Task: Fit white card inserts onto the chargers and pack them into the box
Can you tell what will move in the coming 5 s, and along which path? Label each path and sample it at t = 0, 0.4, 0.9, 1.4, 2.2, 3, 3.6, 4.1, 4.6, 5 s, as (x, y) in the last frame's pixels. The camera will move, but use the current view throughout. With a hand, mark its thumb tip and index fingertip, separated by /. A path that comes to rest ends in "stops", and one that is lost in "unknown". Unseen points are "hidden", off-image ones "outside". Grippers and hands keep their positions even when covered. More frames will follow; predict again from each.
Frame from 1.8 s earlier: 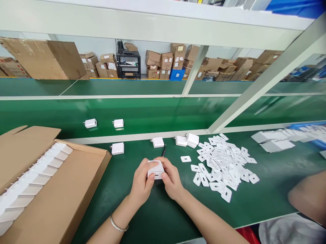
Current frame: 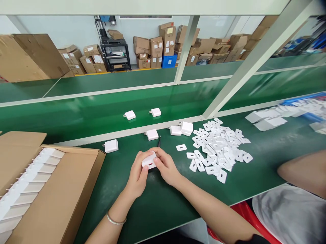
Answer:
white slotted cover insert: (150, 164) (149, 164) (149, 161) (166, 149) (169, 151) stops
white slotted cover insert: (181, 147) (181, 147) (181, 147) (180, 148) (178, 150) (148, 155) (146, 154) (146, 156) (150, 166) (151, 167)
left hand: (147, 164)/(153, 154) (147, 163)/(153, 156) (139, 157)/(149, 155) (133, 156)/(146, 153) (135, 152)/(147, 153) (141, 156)/(148, 155) (141, 155)/(146, 153) (142, 156)/(147, 152) (145, 164)/(150, 155) (147, 166)/(153, 157)
right hand: (154, 157)/(148, 155) (152, 159)/(148, 155) (149, 163)/(144, 158) (172, 145)/(169, 144) (182, 152)/(182, 149) (155, 156)/(148, 154) (153, 160)/(142, 156) (152, 162)/(144, 158) (150, 162)/(145, 154) (152, 165)/(147, 154)

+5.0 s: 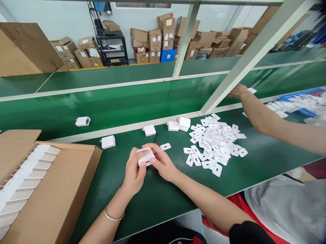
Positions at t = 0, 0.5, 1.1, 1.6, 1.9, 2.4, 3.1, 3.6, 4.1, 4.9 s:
white charger housing: (146, 156) (146, 158) (146, 154) (145, 152) (143, 151) (138, 144) (138, 144) (142, 148) (143, 148) (149, 156)
white slotted cover insert: (147, 162) (148, 165) (146, 157) (145, 153) (144, 153) (139, 145) (137, 145) (142, 148) (154, 145) (150, 154)
white charger: (83, 121) (83, 121) (83, 121) (83, 121) (83, 121) (146, 109) (150, 126) stops
left hand: (144, 161)/(149, 152) (143, 164)/(150, 154) (137, 156)/(150, 149) (142, 152)/(147, 149) (140, 150)/(146, 147) (135, 143)/(139, 142) (131, 142)/(139, 143) (137, 145)/(143, 146) (135, 145)/(144, 146) (142, 151)/(152, 151)
right hand: (148, 160)/(143, 150) (151, 161)/(144, 150) (150, 151)/(145, 151) (148, 150)/(144, 153) (146, 149)/(145, 149) (147, 113)/(145, 105) (139, 149)/(134, 143) (145, 152)/(143, 146) (154, 141)/(149, 138) (145, 154)/(143, 153)

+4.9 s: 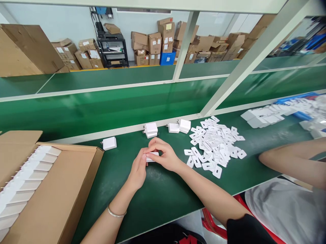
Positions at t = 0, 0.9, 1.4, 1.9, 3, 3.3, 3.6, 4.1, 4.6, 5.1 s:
white charger housing: (150, 157) (146, 153) (143, 153) (143, 153) (144, 156) (145, 154) (146, 157) (144, 159) (146, 157) (147, 156)
white slotted cover insert: (152, 155) (147, 154) (144, 154) (144, 156) (144, 160) (145, 157) (148, 164) (145, 166) (147, 163) (148, 160)
left hand: (144, 153)/(153, 153) (141, 151)/(147, 148) (137, 151)/(144, 149) (137, 151)/(143, 148) (140, 156)/(147, 152) (138, 156)/(148, 149) (144, 167)/(148, 153) (142, 166)/(149, 155) (144, 162)/(150, 154) (144, 160)/(152, 153)
right hand: (147, 155)/(145, 154) (146, 157)/(141, 148) (147, 156)/(144, 152) (145, 155)/(146, 144) (144, 157)/(143, 152) (145, 153)/(144, 150) (153, 160)/(142, 148) (149, 162)/(143, 152) (150, 156)/(144, 153) (152, 154)/(146, 152)

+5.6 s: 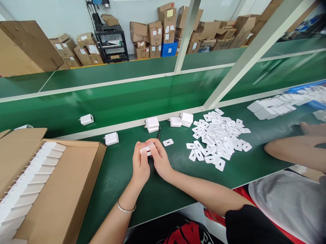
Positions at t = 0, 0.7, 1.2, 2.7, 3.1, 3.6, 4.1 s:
white charger housing: (147, 149) (147, 147) (148, 146) (142, 141) (139, 139) (137, 141) (143, 151)
white slotted cover insert: (147, 151) (147, 149) (149, 148) (143, 142) (140, 139) (139, 140) (147, 146)
white charger: (87, 119) (87, 119) (87, 119) (87, 119) (164, 103) (149, 121) (153, 118)
left hand: (144, 149)/(151, 145) (142, 146)/(150, 144) (144, 147)/(150, 142) (136, 140)/(144, 138) (134, 136)/(143, 137) (132, 137)/(142, 137) (149, 149)/(149, 142)
right hand: (150, 145)/(146, 146) (150, 142)/(146, 144) (151, 143)/(146, 142) (159, 123)/(154, 116) (167, 109)/(162, 103) (152, 128)/(143, 117) (148, 149)/(143, 142)

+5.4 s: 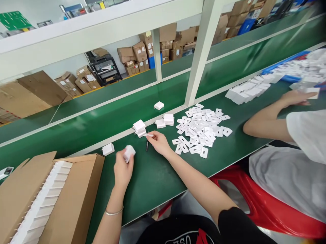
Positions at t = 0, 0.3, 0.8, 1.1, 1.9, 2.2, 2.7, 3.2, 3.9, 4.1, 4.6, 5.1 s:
white charger housing: (129, 153) (131, 156) (127, 156) (127, 157) (110, 167) (125, 157) (122, 159) stops
white slotted cover insert: (149, 135) (149, 136) (142, 147) stops
green circuit board: hidden hidden (136, 153) (136, 154) (138, 146) (140, 143) (136, 142) (141, 135) (140, 160) (139, 157) (134, 150) (131, 144)
white charger housing: (108, 149) (108, 149) (108, 149) (108, 149) (108, 149) (108, 149) (111, 147) (123, 143) (121, 154) (123, 153) (117, 151) (124, 151)
left hand: (131, 156)/(124, 152) (133, 157)/(128, 153) (126, 155)/(124, 151) (127, 156)/(124, 151) (105, 165)/(111, 160) (124, 155)/(120, 154) (109, 151)/(109, 135) (128, 147)/(119, 138) (126, 156)/(114, 147) (128, 155)/(117, 146) (123, 153)/(111, 144) (124, 153)/(116, 145)
right hand: (147, 137)/(146, 137) (147, 137)/(147, 137) (137, 161)/(133, 149) (137, 159)/(135, 151) (140, 150)/(139, 143) (142, 148)/(142, 141) (139, 144)/(138, 144) (146, 136)/(140, 139) (137, 158)/(148, 160) (138, 151)/(148, 158) (135, 153)/(136, 146) (132, 147)/(131, 140)

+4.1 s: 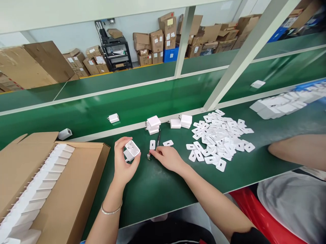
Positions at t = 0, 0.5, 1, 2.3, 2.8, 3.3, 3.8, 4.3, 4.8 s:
green circuit board: (149, 156) (144, 147) (143, 140) (139, 150) (140, 150) (141, 147) (138, 148) (140, 147) (142, 151)
white charger housing: (132, 148) (126, 144) (131, 147) (135, 151) (135, 152) (136, 150) (137, 149) (139, 148) (142, 152)
white charger: (65, 134) (65, 134) (65, 134) (65, 134) (65, 134) (65, 134) (65, 134) (167, 110) (165, 123)
left hand: (141, 153)/(131, 141) (134, 149)/(124, 138) (137, 150)/(129, 140) (140, 154)/(134, 141) (139, 154)/(135, 141) (142, 154)/(136, 139) (141, 152)/(136, 139) (143, 152)/(137, 139) (147, 156)/(140, 143)
right hand: (150, 150)/(159, 158) (145, 151)/(147, 143) (144, 143)/(143, 136) (145, 157)/(137, 145) (147, 157)/(139, 145) (147, 152)/(141, 139) (147, 150)/(143, 126) (168, 111)/(168, 108) (162, 124)/(161, 118)

